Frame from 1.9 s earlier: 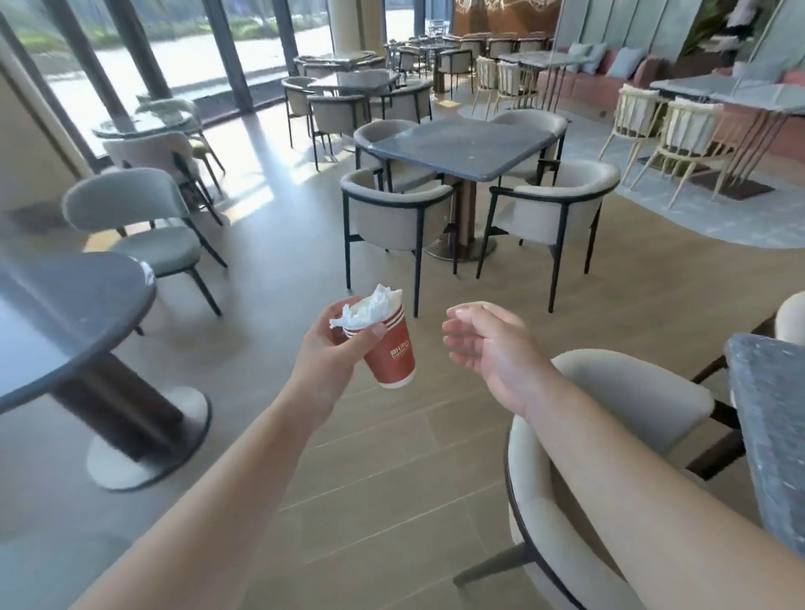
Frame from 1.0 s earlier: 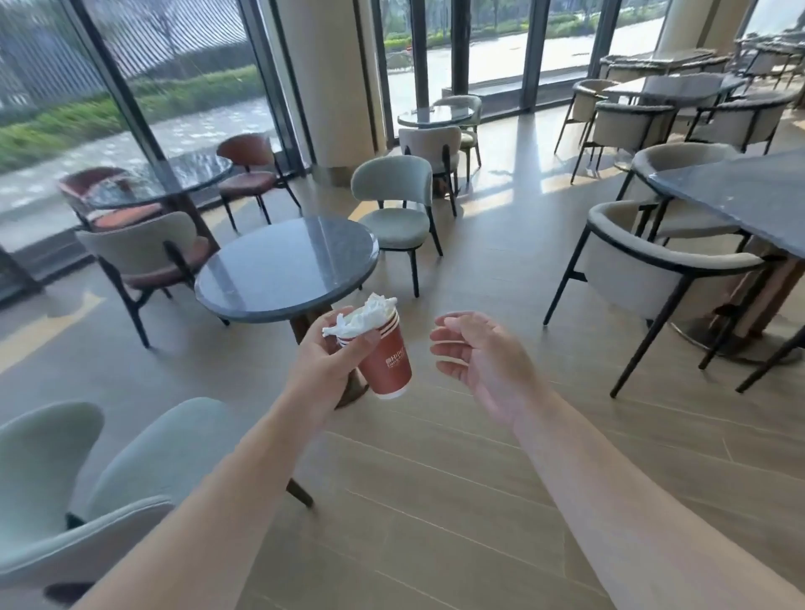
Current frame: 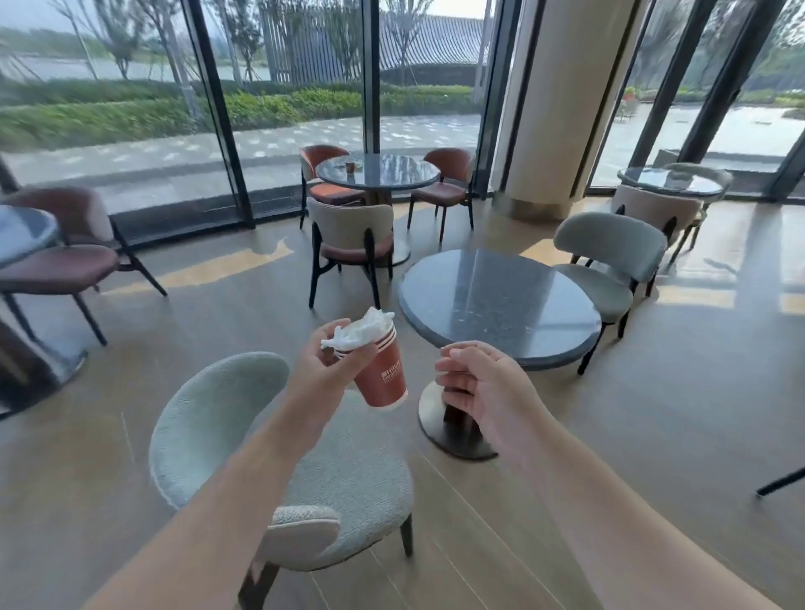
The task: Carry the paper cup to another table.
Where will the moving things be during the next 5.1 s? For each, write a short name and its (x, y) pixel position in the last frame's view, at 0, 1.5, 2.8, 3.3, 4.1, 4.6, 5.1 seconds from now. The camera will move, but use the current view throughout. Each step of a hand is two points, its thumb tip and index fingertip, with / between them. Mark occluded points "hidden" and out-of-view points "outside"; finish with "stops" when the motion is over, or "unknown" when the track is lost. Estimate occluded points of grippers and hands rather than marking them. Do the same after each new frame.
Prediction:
stack of red paper cups stuffed with tissue: (374, 361) outside outside outside outside outside outside
left hand: (375, 350)/(356, 322) outside outside outside outside outside outside
right hand: (451, 357)/(442, 353) outside outside outside outside outside outside

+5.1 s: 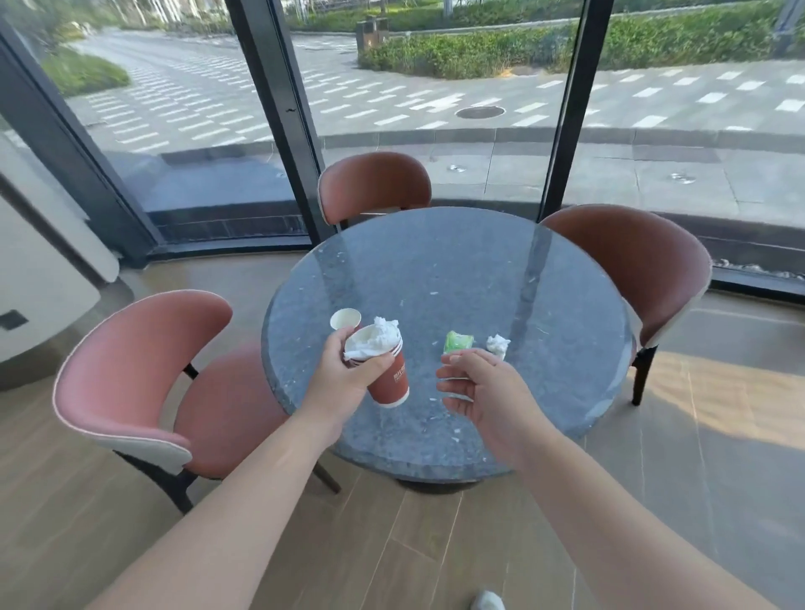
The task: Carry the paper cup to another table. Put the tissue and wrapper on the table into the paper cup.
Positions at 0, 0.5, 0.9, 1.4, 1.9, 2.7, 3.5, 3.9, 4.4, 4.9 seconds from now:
stack of red paper cups stuffed with tissue: (381, 365) (358, 307) (339, 300) (327, 288) (342, 316) (400, 274) (456, 303) (454, 299) (425, 263) (400, 265)
red paper cup: (346, 325) (346, 325) (346, 325) (346, 325) (367, 315) (405, 297) (457, 326) (452, 323) (427, 309) (401, 293)
crumpled white tissue: (497, 346) (497, 346) (497, 346) (497, 346) (497, 346) hidden (495, 346) (499, 313) (432, 260) (401, 257)
left hand: (396, 356)/(363, 326) (368, 294)/(336, 284) (346, 294)/(325, 284) (337, 291)/(325, 280) (350, 331)/(340, 309) (401, 272)/(400, 263) (460, 305)/(453, 293) (460, 304)/(453, 288) (440, 280)/(438, 253) (411, 270)/(399, 254)
right hand: (452, 363)/(441, 361) (430, 297)/(422, 298) (385, 282)/(376, 282) (348, 273)/(341, 272) (372, 284)/(368, 283) (437, 274)/(432, 273) (495, 350)/(496, 342) (498, 317)/(496, 312) (430, 261)/(428, 257) (432, 249)/(433, 243)

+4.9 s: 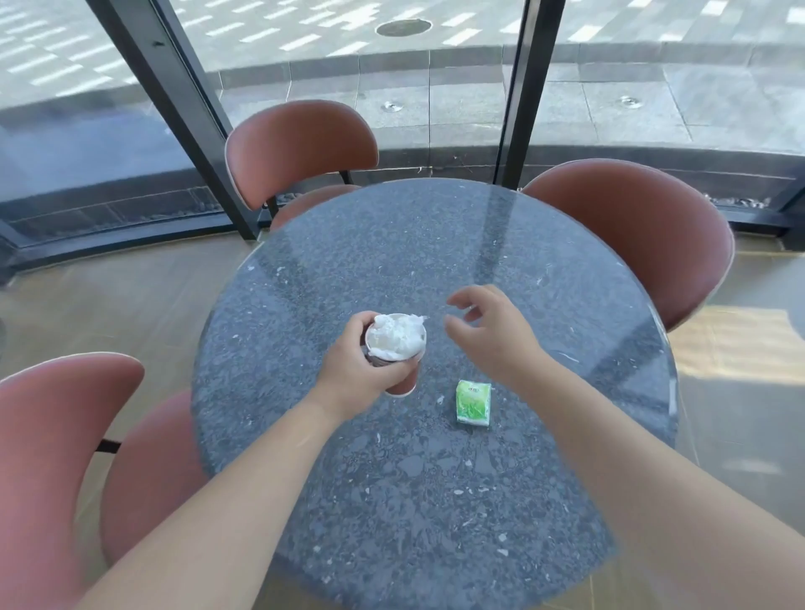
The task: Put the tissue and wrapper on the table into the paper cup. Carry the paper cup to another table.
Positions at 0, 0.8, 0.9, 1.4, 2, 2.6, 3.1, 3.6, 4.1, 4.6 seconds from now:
stack of red paper cups stuffed with tissue: (398, 348) (401, 373) (400, 374) (384, 355) (348, 347) (380, 362) (483, 386) outside outside outside
red paper cup: (402, 384) (406, 402) (405, 403) (387, 390) (380, 389) (373, 389) (476, 422) outside outside outside
crumpled white tissue: (398, 335) (400, 359) (398, 358) (383, 340) hidden hidden hidden hidden hidden hidden
green and white packet: (473, 402) (470, 395) (471, 396) (442, 294) (354, 330) (378, 333) (489, 356) outside outside outside
left hand: (421, 362)/(389, 323) (416, 387)/(392, 352) (416, 386)/(390, 349) (405, 371)/(378, 329) (382, 365)/(361, 314) (398, 372)/(385, 320) (508, 405)/(494, 336) outside outside outside
right hand: (445, 316)/(445, 303) (463, 408)/(474, 389) (465, 410)/(477, 395) (439, 295)/(452, 292) (343, 324)/(350, 310) (414, 295)/(409, 290) (609, 345)/(599, 339) outside outside outside

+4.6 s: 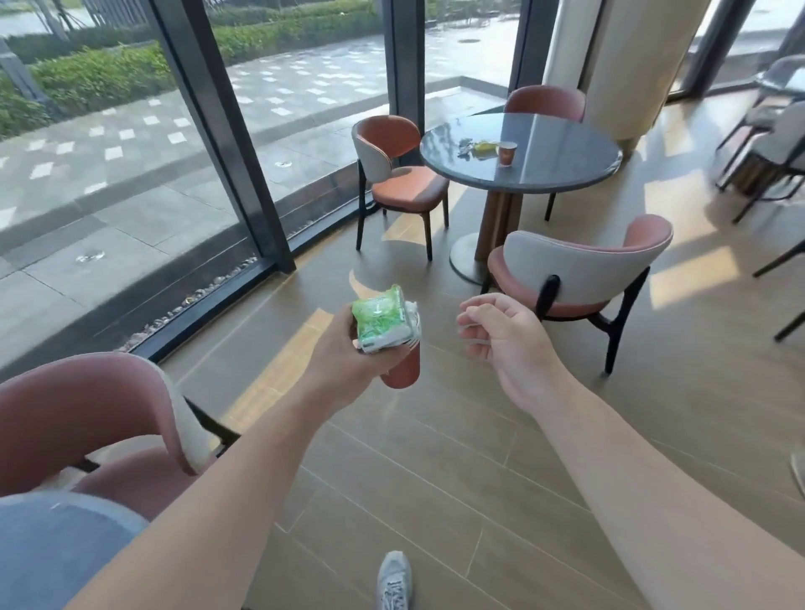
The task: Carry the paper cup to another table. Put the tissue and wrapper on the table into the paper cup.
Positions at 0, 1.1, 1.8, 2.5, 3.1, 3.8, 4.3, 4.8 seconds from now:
stack of red paper cups stuffed with tissue: (395, 348) (407, 180) (450, 118) (438, 98) (478, 98) (515, 116) (510, 138) (505, 109)
red paper cup: (401, 371) (408, 193) (451, 128) (437, 106) (477, 104) hidden hidden hidden
green and white packet: (381, 318) (401, 164) (445, 104) (437, 88) (479, 90) (516, 110) (511, 136) (504, 105)
red paper cup: (507, 152) (507, 152) (507, 152) (507, 152) (507, 152) (507, 152) (505, 139) (504, 126)
left hand: (412, 347)/(387, 306) (414, 179)/(405, 165) (458, 114)/(448, 103) (442, 93)/(440, 91) (484, 96)/(484, 88) (519, 117)/(516, 110) (512, 143)/(511, 131) (508, 112)/(506, 105)
right hand: (469, 313)/(462, 309) (450, 167)/(446, 165) (488, 114)/(483, 115) (468, 99)/(464, 96) (503, 101)/(500, 98) (538, 116)/(535, 114) (534, 132)/(531, 130) (528, 114)/(525, 112)

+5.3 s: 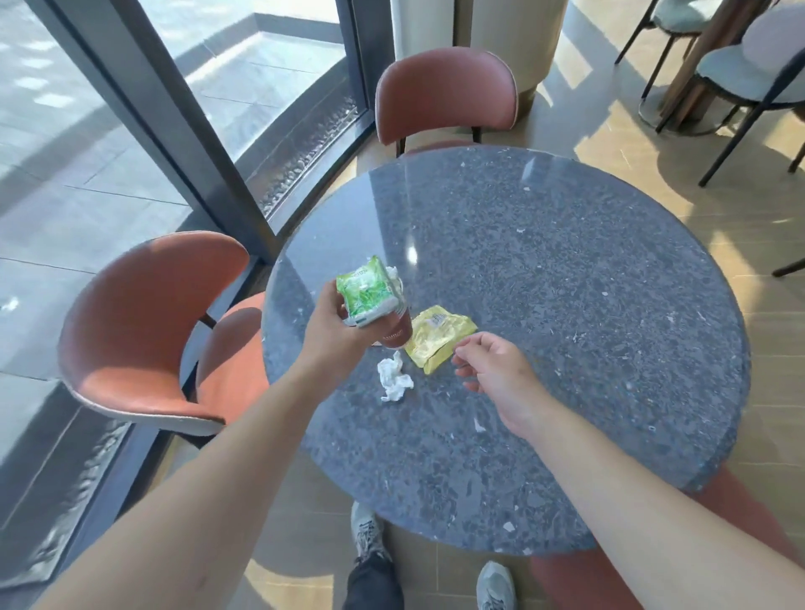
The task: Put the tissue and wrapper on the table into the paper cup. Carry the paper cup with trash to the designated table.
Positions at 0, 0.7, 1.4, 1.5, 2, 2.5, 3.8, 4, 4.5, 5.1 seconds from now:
stack of red paper cups stuffed with tissue: (385, 312) (320, 283) (300, 266) (303, 265) (367, 254) (372, 254) (426, 263) (458, 297) outside hidden
green and white packet: (367, 292) (312, 267) (293, 251) (296, 251) (361, 239) (366, 240) (437, 217) (476, 251) outside hidden
red paper cup: (395, 332) (333, 308) (315, 292) (317, 293) (377, 282) (378, 284) (432, 288) (459, 322) outside hidden
crumpled white tissue: (394, 377) (380, 379) (356, 334) (357, 336) (426, 330) (436, 339) (526, 349) (553, 404) outside hidden
crumpled white tissue: (372, 326) (372, 326) (364, 327) (363, 329) (433, 323) (439, 333) (547, 332) (575, 383) outside hidden
yellow wrapper: (438, 337) (438, 337) (438, 337) (438, 337) (415, 343) (420, 352) (485, 322) (510, 363) outside hidden
left hand: (398, 320)/(365, 287) (324, 291)/(311, 263) (308, 271)/(295, 245) (311, 272)/(297, 244) (373, 265)/(362, 233) (381, 264)/(368, 233) (435, 262)/(448, 215) (463, 304)/(492, 253) outside unknown
right hand: (459, 351)/(455, 353) (390, 378)/(385, 371) (367, 335)/(365, 328) (366, 335)/(365, 331) (430, 331)/(435, 317) (445, 343)/(444, 340) (516, 357)/(534, 343) (549, 422)/(572, 388) outside unknown

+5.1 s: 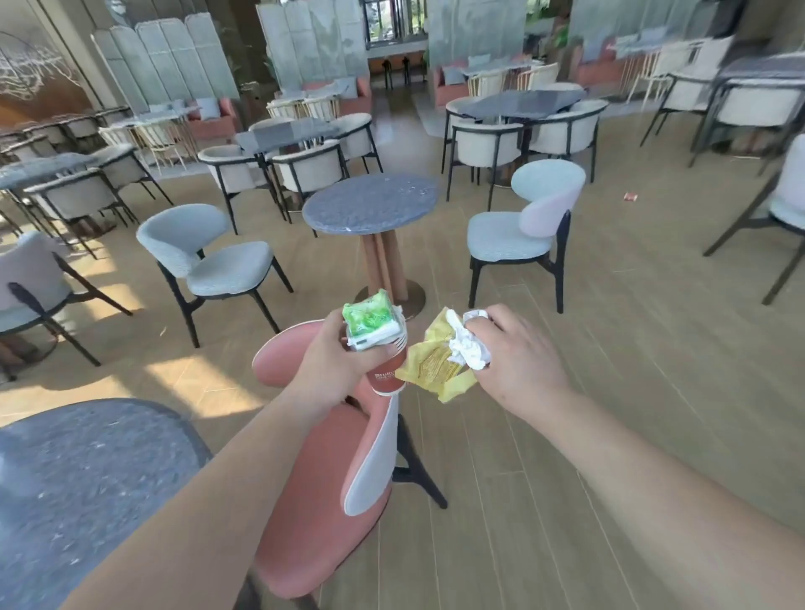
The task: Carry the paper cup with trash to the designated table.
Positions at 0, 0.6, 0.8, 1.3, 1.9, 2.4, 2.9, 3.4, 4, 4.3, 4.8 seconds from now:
stack of red paper cups stuffed with tissue: (382, 352) (508, 284) (520, 250) (587, 203) (722, 176) (792, 144) (722, 122) (660, 101) (661, 100) (672, 83) (632, 92)
green and white packet: (371, 319) (504, 256) (518, 227) (592, 182) (729, 157) (797, 125) (725, 108) (659, 89) (659, 91) (669, 74) (629, 84)
red paper cup: (386, 375) (508, 301) (519, 265) (582, 216) (717, 188) (786, 155) (720, 131) (659, 109) (661, 107) (673, 89) (634, 96)
crumpled white tissue: (468, 348) (591, 302) (594, 271) (650, 226) (787, 197) outside (779, 131) (701, 105) (699, 100) (708, 84) (668, 86)
crumpled white tissue: (462, 333) (589, 288) (594, 258) (653, 215) (791, 187) outside (781, 123) (702, 99) (698, 95) (708, 79) (667, 82)
yellow wrapper: (435, 361) (557, 306) (563, 273) (621, 229) (750, 200) outside (750, 136) (679, 111) (681, 105) (691, 89) (653, 91)
left hand: (396, 348)/(372, 317) (522, 279)/(503, 256) (534, 245)/(519, 227) (599, 201)/(593, 184) (736, 175)/(729, 157) outside/(799, 123) (735, 118)/(723, 108) (670, 95)/(658, 91) (668, 97)/(657, 91) (680, 79)/(666, 77) (637, 89)/(627, 85)
right hand: (485, 366)/(474, 337) (608, 320)/(601, 295) (609, 283)/(603, 262) (657, 241)/(659, 220) (791, 206)/(797, 190) outside (779, 137)/(779, 128) (702, 108)/(701, 102) (699, 102)/(699, 98) (710, 87)/(709, 82) (670, 89)/(668, 84)

